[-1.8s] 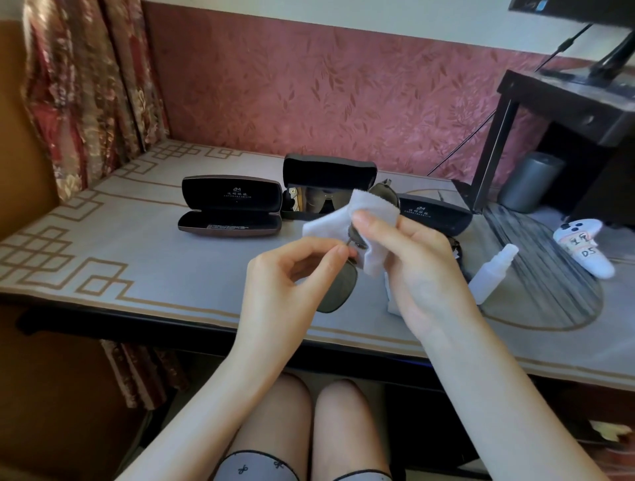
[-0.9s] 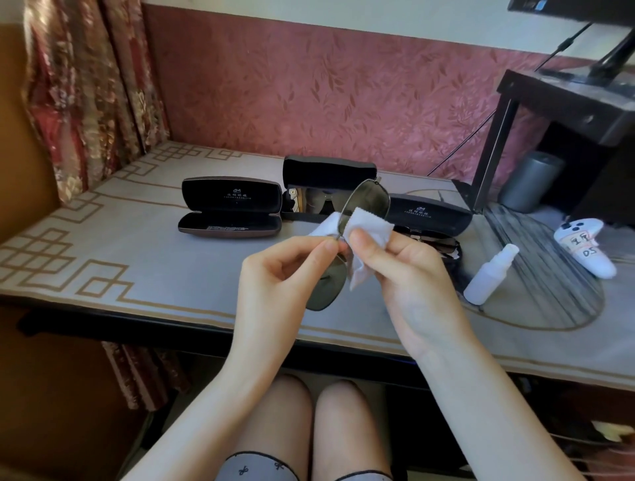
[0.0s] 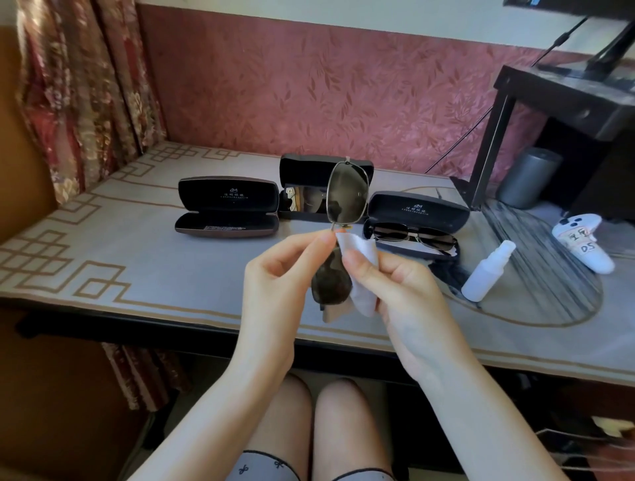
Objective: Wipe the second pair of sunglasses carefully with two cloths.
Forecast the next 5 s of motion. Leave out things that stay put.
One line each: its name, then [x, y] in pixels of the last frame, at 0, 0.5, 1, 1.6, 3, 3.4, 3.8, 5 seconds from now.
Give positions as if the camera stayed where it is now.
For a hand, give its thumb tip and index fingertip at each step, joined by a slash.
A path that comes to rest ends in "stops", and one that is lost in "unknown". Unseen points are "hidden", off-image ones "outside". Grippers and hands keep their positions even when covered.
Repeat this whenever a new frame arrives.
pale lilac cloth: [359, 268] [351, 277] [348, 278] [349, 274] [358, 262] [353, 283] [355, 266] [354, 275]
left hand: [329, 244]/[345, 238] [326, 243]/[357, 248] [329, 251]/[346, 246] [324, 236]/[348, 247] [325, 226]/[347, 231] [321, 226]/[342, 232] stops
right hand: [346, 249]/[346, 295] [334, 262]/[322, 265] [317, 286]/[316, 278] [322, 255]/[345, 300] [349, 250]/[350, 284] [345, 270]/[380, 300] [348, 244]/[368, 279] [341, 252]/[341, 284]

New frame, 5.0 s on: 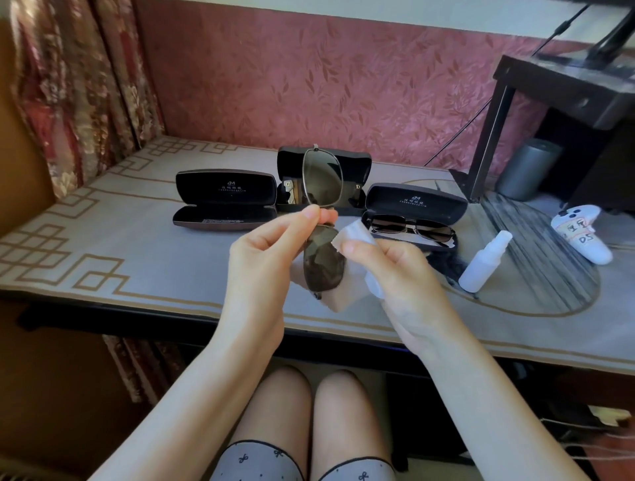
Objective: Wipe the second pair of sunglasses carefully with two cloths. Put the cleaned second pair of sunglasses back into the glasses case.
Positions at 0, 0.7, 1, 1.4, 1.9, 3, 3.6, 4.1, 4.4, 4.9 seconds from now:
metal-framed sunglasses: [323, 217] [320, 215] [317, 214] [309, 209] [299, 202] [309, 226] [310, 220] [321, 184] [313, 187] [288, 198]
pale lilac cloth: [349, 264] [336, 293] [335, 292] [344, 292] [356, 281] stops
left hand: [320, 212]/[337, 217] [312, 210]/[335, 215] [308, 212]/[326, 213] [298, 206]/[318, 208] [290, 192]/[309, 203] [320, 214]/[322, 229] [322, 205]/[322, 222] [258, 157]/[275, 170] [239, 178]/[259, 199] [216, 186]/[250, 191]
right hand: [336, 241]/[338, 274] [307, 290]/[318, 298] [303, 293]/[308, 286] [330, 268]/[333, 303] [350, 231]/[354, 211] [373, 186]/[359, 183] [381, 187]/[363, 188] [398, 174]/[378, 174] [387, 181]/[369, 181] [352, 197]/[340, 196]

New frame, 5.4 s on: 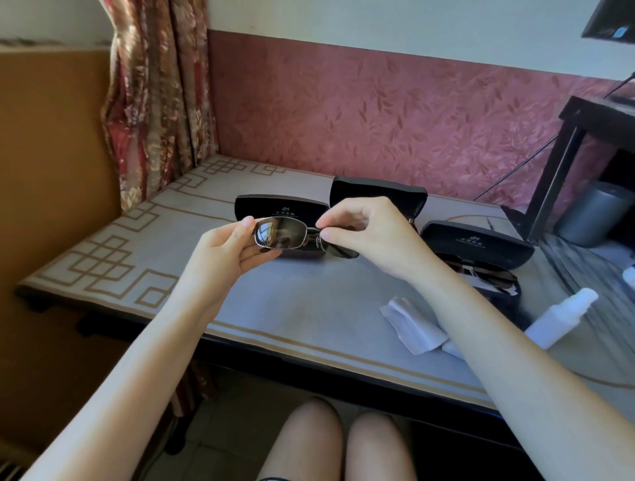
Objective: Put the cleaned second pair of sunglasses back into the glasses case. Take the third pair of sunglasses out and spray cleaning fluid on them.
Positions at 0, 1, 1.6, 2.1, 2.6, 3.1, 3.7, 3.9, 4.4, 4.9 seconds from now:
metal-framed sunglasses: [310, 236] [268, 230] [270, 231] [276, 228] stops
black thick-framed sunglasses: [372, 224] [372, 224] [372, 224] [372, 224] [372, 224] [383, 223] [397, 208] [394, 218] [385, 236] [390, 242]
left hand: [250, 218]/[276, 221] [228, 234]/[231, 225] [229, 238]/[232, 226] [247, 225]/[254, 209] [372, 222]/[379, 204] [369, 217]/[373, 211] [387, 193]/[399, 182] [381, 206]/[391, 195] [362, 269]/[347, 198] [364, 271]/[351, 213]
right hand: [323, 234]/[317, 228] [284, 229]/[277, 231] [284, 229]/[280, 221] [359, 231]/[352, 225] [418, 227]/[409, 221] [432, 229]/[421, 222] [454, 203]/[440, 191] [451, 211]/[438, 204] [466, 235]/[435, 226] [469, 237]/[430, 233]

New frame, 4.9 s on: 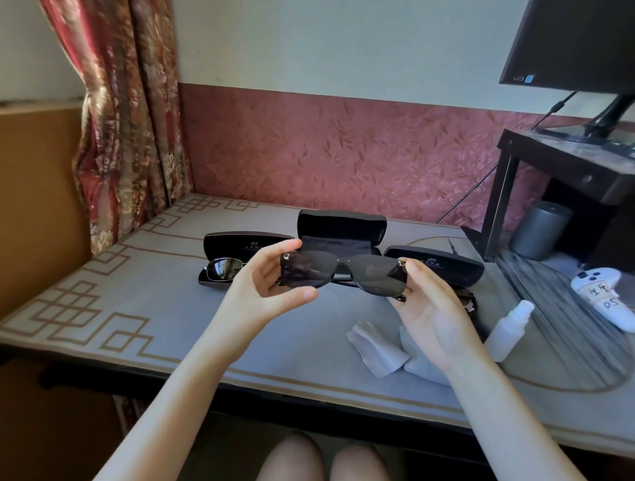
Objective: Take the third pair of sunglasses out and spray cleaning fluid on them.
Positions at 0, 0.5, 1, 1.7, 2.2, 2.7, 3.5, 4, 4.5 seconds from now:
black thick-framed sunglasses: [343, 271] [343, 262] [336, 262] [339, 267] [380, 291] [403, 295] [389, 291] stops
small white spray bottle: [508, 331] [508, 331] [508, 331] [508, 331] [508, 331] [501, 325] [481, 338] [475, 325] [480, 325]
left hand: [318, 300]/[306, 246] [316, 292]/[313, 247] [309, 294]/[305, 240] [320, 309]/[312, 244] [362, 333]/[351, 265] [382, 335]/[370, 264] [365, 334]/[351, 263] [361, 333]/[349, 263] [365, 335]/[353, 266]
right hand: [408, 263]/[382, 259] [412, 249]/[390, 257] [403, 256]/[382, 254] [399, 249]/[382, 243] [488, 302]/[505, 264] [491, 321]/[508, 305] [476, 313]/[442, 281] [435, 320]/[440, 273] [440, 322]/[446, 280]

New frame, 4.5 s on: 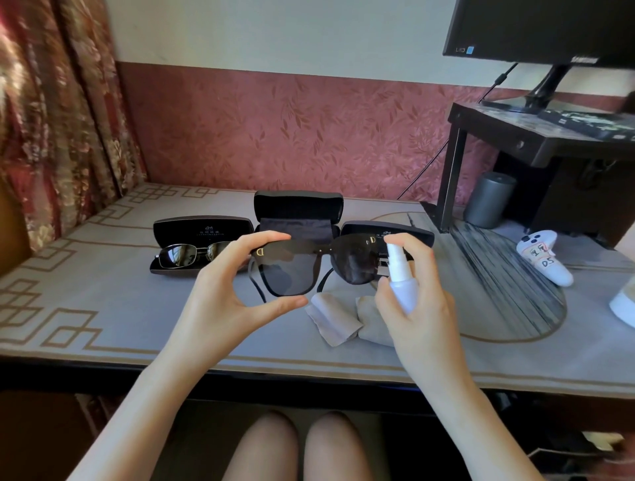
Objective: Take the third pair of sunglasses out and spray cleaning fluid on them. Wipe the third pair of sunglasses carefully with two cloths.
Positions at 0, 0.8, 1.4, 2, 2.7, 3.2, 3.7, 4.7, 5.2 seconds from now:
black thick-framed sunglasses: [323, 261] [312, 264] [308, 252] [305, 251] [295, 249] [294, 250] [300, 252] [311, 281] [307, 280]
light grey-green cloth: [373, 321] [373, 321] [373, 321] [373, 321] [373, 321] [379, 285] [360, 259] [343, 256] [346, 249]
small white spray bottle: [402, 280] [336, 291] [447, 292] [440, 296] stops
left hand: [307, 303]/[294, 238] [313, 301]/[296, 238] [303, 289]/[277, 233] [295, 286]/[273, 228] [284, 284]/[261, 228] [292, 287]/[260, 230] [295, 293]/[264, 237] [307, 241]/[314, 249] [317, 251]/[319, 254]
right hand: [383, 287]/[384, 245] [327, 299]/[317, 249] [436, 287]/[462, 242] [447, 293]/[480, 257] [370, 306]/[374, 306] [391, 253]/[389, 271] [369, 245]/[348, 231] [330, 248]/[315, 261] [330, 243]/[316, 247]

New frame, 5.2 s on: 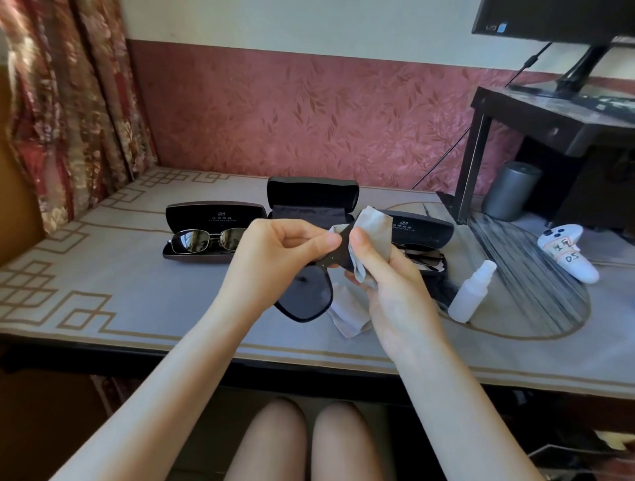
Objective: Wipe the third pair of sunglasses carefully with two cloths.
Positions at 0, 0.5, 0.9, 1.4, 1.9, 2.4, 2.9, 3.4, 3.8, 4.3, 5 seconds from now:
black thick-framed sunglasses: [325, 270] [325, 273] [336, 264] [323, 277] [334, 282] [334, 281] [326, 278] [343, 268] [343, 269] [340, 268] [341, 263]
light grey-green cloth: [369, 239] [369, 238] [381, 224] [373, 241] [371, 235] [381, 230] [366, 238] [392, 226] [391, 227] [360, 226] [388, 237]
left hand: [337, 239]/[339, 243] [333, 234]/[338, 242] [336, 233]/[345, 235] [338, 219]/[331, 243] [345, 241]/[344, 251] [341, 236]/[339, 247] [337, 220]/[344, 240] [310, 228]/[316, 235] [336, 250]/[344, 262] [336, 254]/[344, 261] [332, 252]/[343, 266]
right hand: [352, 232]/[335, 236] [339, 244]/[337, 248] [365, 214]/[343, 228] [353, 241]/[349, 259] [357, 236]/[339, 240] [365, 216]/[344, 242] [344, 243]/[335, 239] [381, 219]/[360, 232] [379, 223]/[357, 227] [342, 242]/[337, 239] [372, 242]/[362, 250]

